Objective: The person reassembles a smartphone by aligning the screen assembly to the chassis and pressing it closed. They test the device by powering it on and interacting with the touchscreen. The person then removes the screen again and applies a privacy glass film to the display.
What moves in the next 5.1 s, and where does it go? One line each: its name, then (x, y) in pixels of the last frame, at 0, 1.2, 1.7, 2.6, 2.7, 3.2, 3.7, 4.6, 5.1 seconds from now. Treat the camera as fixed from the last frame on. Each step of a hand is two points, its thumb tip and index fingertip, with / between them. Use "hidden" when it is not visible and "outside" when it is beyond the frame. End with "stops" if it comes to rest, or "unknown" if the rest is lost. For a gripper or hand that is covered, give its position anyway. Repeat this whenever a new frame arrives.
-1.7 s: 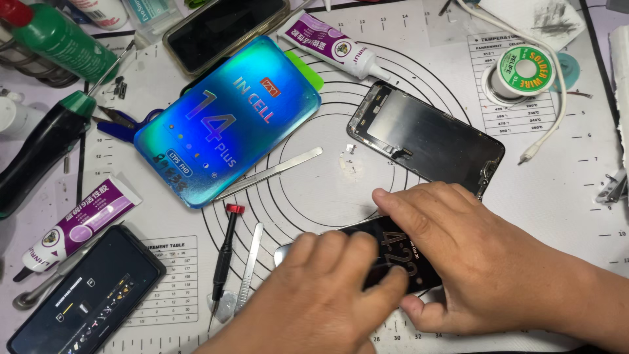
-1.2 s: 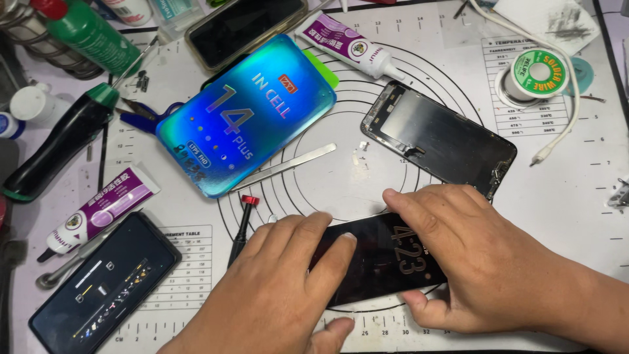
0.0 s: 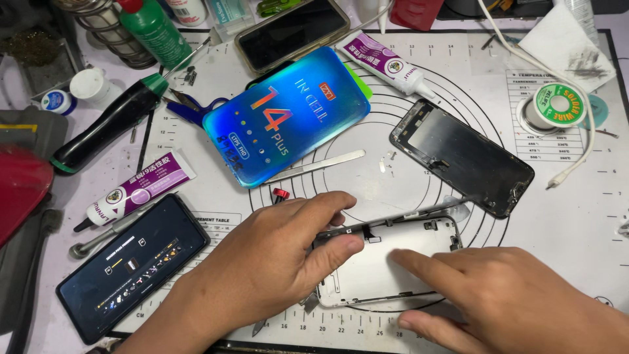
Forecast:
black-screen iPhone with silver chassis: (389, 258) (395, 262) (396, 262) (398, 260) (411, 246) (437, 203) (425, 214) (426, 238) (430, 233)
left hand: (357, 251)/(351, 202) (354, 255)/(356, 235) (352, 254)/(354, 235) (351, 304)/(366, 225) (356, 286)/(376, 217) (371, 242)/(393, 179) (374, 264)/(382, 173) (368, 282)/(414, 190) (373, 276)/(414, 186)
right hand: (415, 325)/(409, 263) (407, 334)/(415, 252) (418, 341)/(420, 260) (425, 293)/(428, 203) (436, 278)/(454, 192) (457, 236)/(560, 144) (456, 242)/(519, 143) (463, 280)/(445, 170) (467, 275)/(460, 170)

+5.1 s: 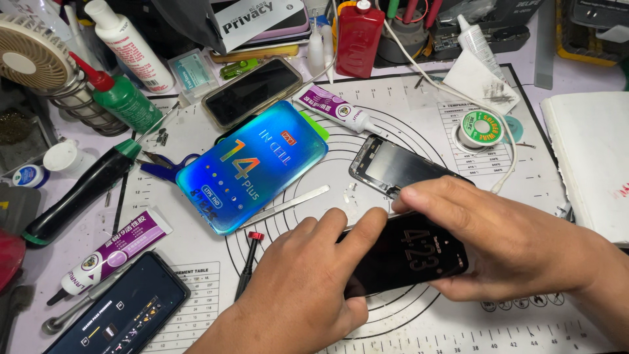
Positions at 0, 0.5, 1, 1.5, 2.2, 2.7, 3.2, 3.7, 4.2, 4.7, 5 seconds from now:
black-screen iPhone with silver chassis: (397, 253) (392, 237) (384, 228) (380, 226) (375, 232) stops
left hand: (355, 303)/(377, 211) (353, 297)/(339, 200) (297, 218)/(342, 204) (253, 192)/(335, 196) (240, 193)/(328, 201) (243, 195)/(331, 195) (243, 192)/(330, 196) (241, 196)/(328, 199) stops
right hand: (438, 287)/(407, 193) (423, 267)/(439, 142) (421, 258)/(468, 144) (417, 263)/(464, 154) (406, 268)/(451, 168) (412, 269)/(456, 173) (411, 270)/(454, 174) stops

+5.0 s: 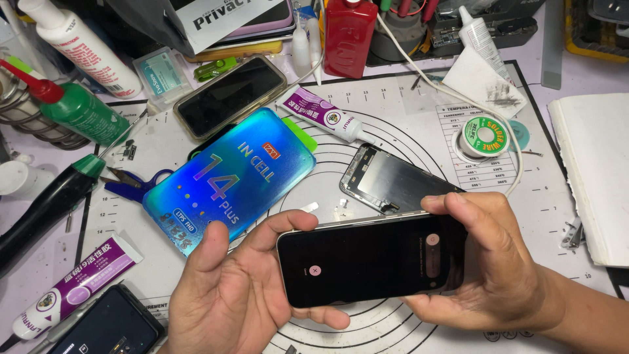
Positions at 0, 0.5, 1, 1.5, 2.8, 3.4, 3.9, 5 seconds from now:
black-screen iPhone with silver chassis: (371, 261) (371, 261) (370, 261) (372, 260) (371, 248) (366, 240) (359, 250) (364, 247)
left hand: (212, 222)/(314, 222) (211, 221)/(313, 223) (211, 218)/(314, 221) (215, 218)/(315, 221) (221, 202)/(313, 205) (221, 193)/(311, 196) (215, 207)/(308, 207) (214, 202)/(309, 204)
right hand: (405, 288)/(454, 198) (401, 290)/(453, 197) (400, 288)/(450, 197) (403, 291)/(450, 196) (399, 271)/(434, 182) (394, 265)/(425, 174) (388, 273)/(423, 189) (391, 270)/(423, 181)

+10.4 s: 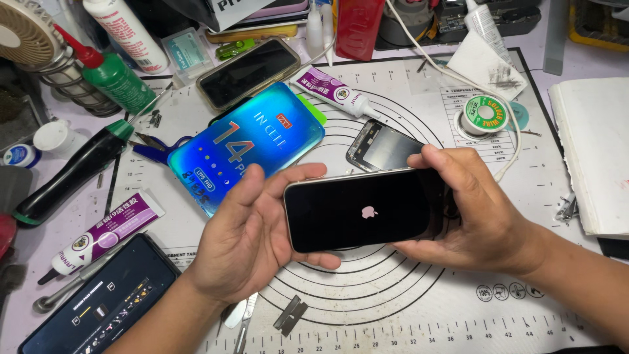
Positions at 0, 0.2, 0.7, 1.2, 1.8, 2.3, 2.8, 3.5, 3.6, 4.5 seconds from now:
black-screen iPhone with silver chassis: (369, 210) (375, 225) (380, 260) (335, 214) (327, 213) (328, 214) (328, 215) (315, 214) (313, 213) (323, 211)
detached old phone screen with metal backing: (395, 152) (395, 152) (395, 152) (395, 152) (395, 152) (415, 166) (413, 162) (498, 256) (481, 248) (439, 218)
left hand: (249, 168)/(326, 173) (269, 166)/(355, 205) (351, 182)/(410, 226) (285, 165)/(355, 163) (269, 166)/(338, 162) (270, 166)/(340, 165) (270, 168)/(339, 167) (244, 169)/(330, 165) (240, 168)/(327, 168) (250, 165)/(341, 171)
right hand: (396, 245)/(425, 150) (411, 251)/(426, 161) (437, 262)/(387, 154) (464, 186)/(492, 200) (443, 162)/(440, 146) (423, 202)/(431, 147) (412, 205)/(435, 144) (513, 241)/(492, 231) (490, 231)/(480, 215) (446, 289)/(435, 255)

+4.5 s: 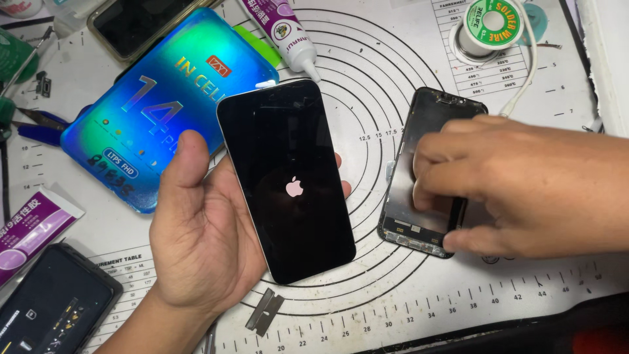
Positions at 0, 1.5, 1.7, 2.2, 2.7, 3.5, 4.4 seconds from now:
detached old phone screen with metal backing: (434, 172) (435, 172) (436, 172) (438, 172) (443, 172) (447, 164) (447, 166)
left hand: (178, 136)/(306, 127) (185, 133)/(311, 128) (184, 132)/(311, 129) (185, 136)/(313, 131) (189, 136)/(316, 132) (195, 137)/(315, 132) (189, 136)/(318, 133)
right hand: (443, 247)/(428, 210) (450, 255)/(426, 218) (438, 249)/(434, 215) (450, 249)/(437, 215) (444, 277)/(467, 249) (427, 256)/(444, 247) (470, 250)/(451, 216)

